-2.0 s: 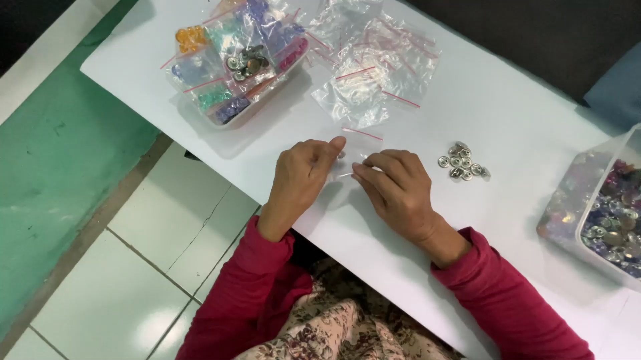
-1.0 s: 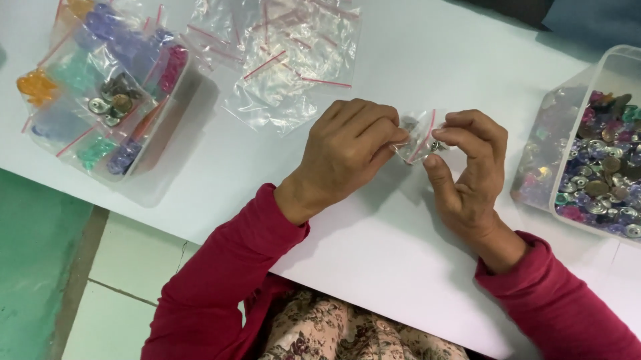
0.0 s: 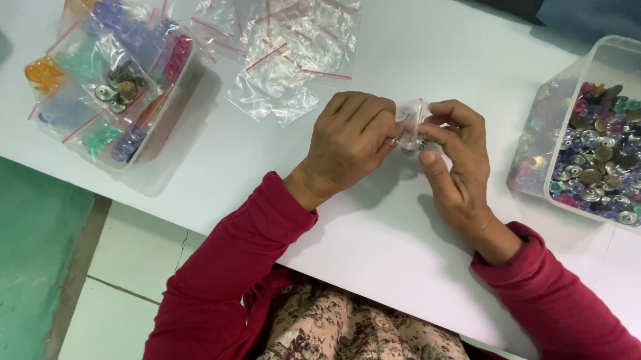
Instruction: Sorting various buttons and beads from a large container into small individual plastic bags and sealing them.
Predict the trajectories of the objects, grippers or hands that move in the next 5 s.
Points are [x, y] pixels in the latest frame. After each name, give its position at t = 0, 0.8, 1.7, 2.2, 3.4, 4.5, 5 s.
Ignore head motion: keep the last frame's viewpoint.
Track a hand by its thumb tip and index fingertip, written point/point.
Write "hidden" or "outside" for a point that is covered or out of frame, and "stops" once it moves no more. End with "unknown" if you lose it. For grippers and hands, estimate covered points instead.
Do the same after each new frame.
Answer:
small clear zip bag with red seal: [409, 122] [408, 136] [394, 126] [391, 123] [392, 112] [394, 144] [371, 93]
bunch of silver buttons: [416, 143] [416, 143] [416, 143] [416, 143] [416, 143] [418, 140] [406, 123]
left hand: [404, 120]/[384, 136] [429, 151]/[424, 108] [417, 153]/[413, 97] [412, 157]/[412, 93] [408, 142]/[409, 78] [412, 172]/[421, 123] [396, 118]/[385, 58]
right hand: [426, 151]/[415, 130] [414, 147]/[416, 148] [456, 133]/[444, 110] [435, 147]/[431, 127] [443, 129]/[434, 122] [430, 144]/[424, 133] [415, 142]/[406, 123]

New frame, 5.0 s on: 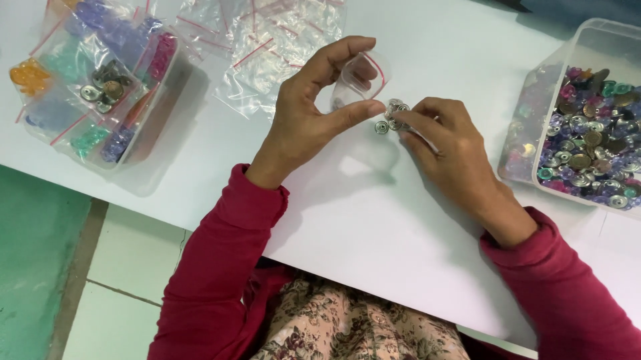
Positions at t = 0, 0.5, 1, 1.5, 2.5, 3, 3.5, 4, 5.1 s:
small clear zip bag with red seal: [358, 82] [376, 118] [382, 125] [356, 85] [347, 73] [370, 100] [372, 105] [373, 109] [373, 111]
bunch of silver buttons: [397, 114] [412, 120] [365, 134] [344, 108] [337, 114] [350, 116] [353, 121] [352, 125] [348, 125]
round silver button: [382, 127] [382, 127] [382, 127] [382, 127] [382, 127] [392, 131] [396, 135] hidden [402, 158]
left hand: [383, 107]/[369, 46] [396, 148]/[398, 99] [401, 154]/[407, 106] [380, 109]/[371, 51] [369, 90]/[356, 31] [395, 125]/[391, 73] [397, 131]/[394, 78] [397, 136]/[398, 82] [399, 138]/[398, 86]
right hand: [406, 133]/[397, 114] [411, 131]/[409, 121] [427, 118]/[415, 114] [391, 120]/[382, 112] [387, 138]/[396, 106] [392, 137]/[389, 120] [396, 140]/[397, 140] [405, 142]/[404, 140] [408, 159]/[398, 155]

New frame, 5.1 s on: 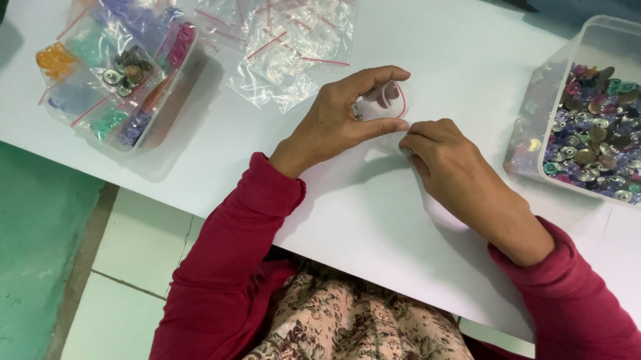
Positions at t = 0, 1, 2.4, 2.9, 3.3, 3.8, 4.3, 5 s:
small clear zip bag with red seal: [381, 102] [391, 119] [412, 115] [422, 97] [428, 97] [431, 101] [420, 105] [412, 108]
bunch of silver buttons: [358, 111] [366, 124] [392, 125] [394, 115] [406, 119] [404, 123] [399, 125] [393, 128]
round silver button: [407, 151] [429, 128] hidden hidden hidden hidden hidden hidden
left hand: [405, 129]/[405, 79] [413, 151]/[420, 98] [403, 139]/[412, 98] [403, 127]/[407, 84] [404, 115]/[406, 107] [405, 116]/[405, 109] [404, 119]/[399, 114] [397, 118]/[393, 118]
right hand: [412, 153]/[403, 148] [432, 125]/[425, 113] [432, 108]/[440, 109] [407, 119]/[410, 116] [411, 113]/[420, 107] [412, 115]/[417, 118] [409, 114]/[414, 110] [404, 119]/[411, 126]

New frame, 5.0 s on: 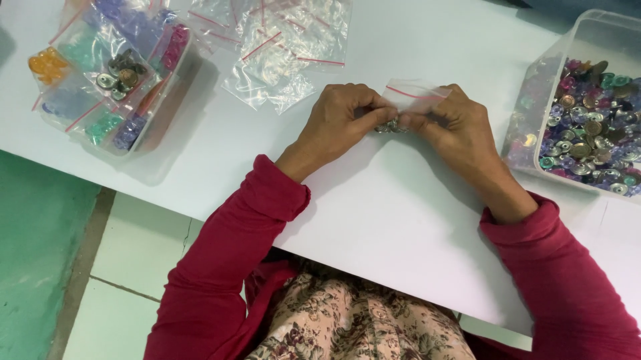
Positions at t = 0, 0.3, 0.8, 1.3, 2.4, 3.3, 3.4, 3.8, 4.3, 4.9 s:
small clear zip bag with red seal: [409, 105] [405, 99] [399, 100] [404, 92] [410, 95] [417, 98] [408, 103] [413, 108] [407, 119] [407, 115]
bunch of silver buttons: [391, 125] [397, 124] [397, 130] [391, 119] [396, 117] hidden hidden hidden [399, 135] [397, 130]
left hand: [394, 115]/[390, 115] [397, 120]/[392, 119] [406, 128]/[405, 117] [398, 112]/[397, 104] [402, 108]/[400, 104] [410, 124]/[404, 115] [408, 124]/[402, 117] [411, 134]/[404, 129] [405, 111]/[405, 98] [392, 98]/[390, 97]
right hand: [401, 116]/[408, 123] [404, 108]/[411, 114] [419, 97]/[415, 118] [404, 111]/[416, 111] [410, 111]/[417, 107] [416, 108]/[420, 100] [408, 115]/[414, 103] [405, 119]/[412, 111] [418, 106]/[421, 95] [435, 98]/[443, 92]

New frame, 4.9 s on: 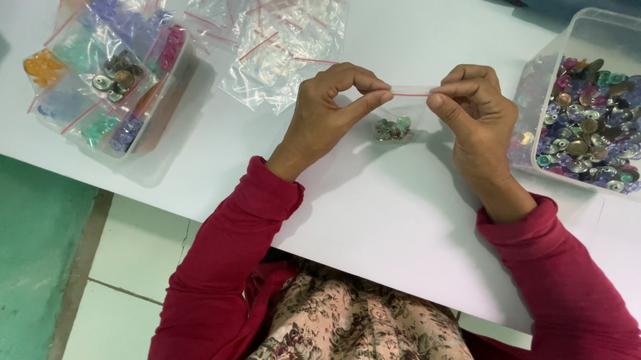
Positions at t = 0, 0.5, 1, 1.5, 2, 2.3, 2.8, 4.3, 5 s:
small clear zip bag with red seal: [403, 113] [401, 113] [403, 114] [408, 120] [400, 112] [376, 123] [285, 134] [5, 52] [88, 43]
bunch of silver buttons: [393, 128] [391, 126] [391, 128] [397, 133] [380, 135] [357, 150] [292, 165] [13, 63] [83, 50]
left hand: [388, 96]/[385, 95] [387, 95]/[383, 98] [389, 98]/[384, 104] [396, 107]/[390, 110] [382, 92]/[380, 92] [372, 88]/[368, 87] [285, 89]/[281, 90] [180, 76]/[126, 46] [278, 65]/[240, 22]
right hand: [430, 97]/[438, 90] [435, 93]/[436, 92] [432, 100]/[431, 83] [414, 110]/[417, 102] [381, 133]/[385, 127] [371, 133]/[379, 132] [338, 129]/[341, 108] outside outside

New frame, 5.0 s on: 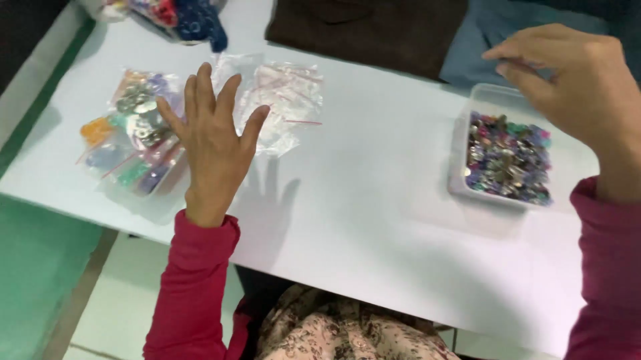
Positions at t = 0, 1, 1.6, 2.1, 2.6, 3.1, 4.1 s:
left hand: [265, 106]/[239, 80] [483, 127]/[498, 114] [479, 125]/[498, 126] [483, 133]/[484, 139] [471, 138]/[473, 139] [504, 133]/[507, 132] [387, 133]/[386, 132]
right hand: [507, 63]/[491, 58] [519, 131]/[512, 109] [534, 124]/[521, 117] [513, 145]/[513, 146] [522, 135]/[513, 142] [537, 123]/[522, 125] [399, 158]/[397, 154]

